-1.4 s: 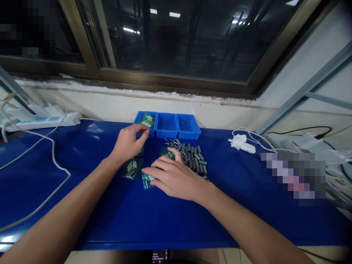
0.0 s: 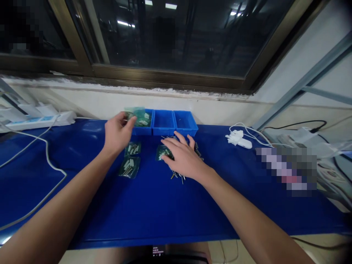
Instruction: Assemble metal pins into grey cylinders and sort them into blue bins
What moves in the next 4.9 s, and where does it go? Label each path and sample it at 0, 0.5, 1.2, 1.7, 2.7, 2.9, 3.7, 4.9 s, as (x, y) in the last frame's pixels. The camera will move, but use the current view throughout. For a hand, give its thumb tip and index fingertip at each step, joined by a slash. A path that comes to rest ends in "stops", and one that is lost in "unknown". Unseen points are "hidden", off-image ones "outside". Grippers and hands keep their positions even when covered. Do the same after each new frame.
small green bag of parts: (135, 116) (143, 119) (144, 118) (143, 119) (143, 119) (143, 119) hidden hidden
small green bag of parts: (163, 153) (163, 153) (166, 146) (164, 143) (160, 136) (159, 137) (143, 119) (143, 119)
left hand: (136, 118)/(134, 123) (137, 116)/(141, 114) (144, 119)/(144, 119) (162, 130)/(162, 133) (166, 144)/(164, 140) (165, 144)/(162, 142) (149, 133)/(147, 123) (165, 143)/(163, 146)
right hand: (163, 154)/(160, 142) (168, 148)/(156, 144) (171, 142)/(161, 140) (170, 139)/(166, 134) (165, 143)/(162, 134) (164, 145)/(162, 134) (170, 149)/(168, 146) (165, 144)/(164, 144)

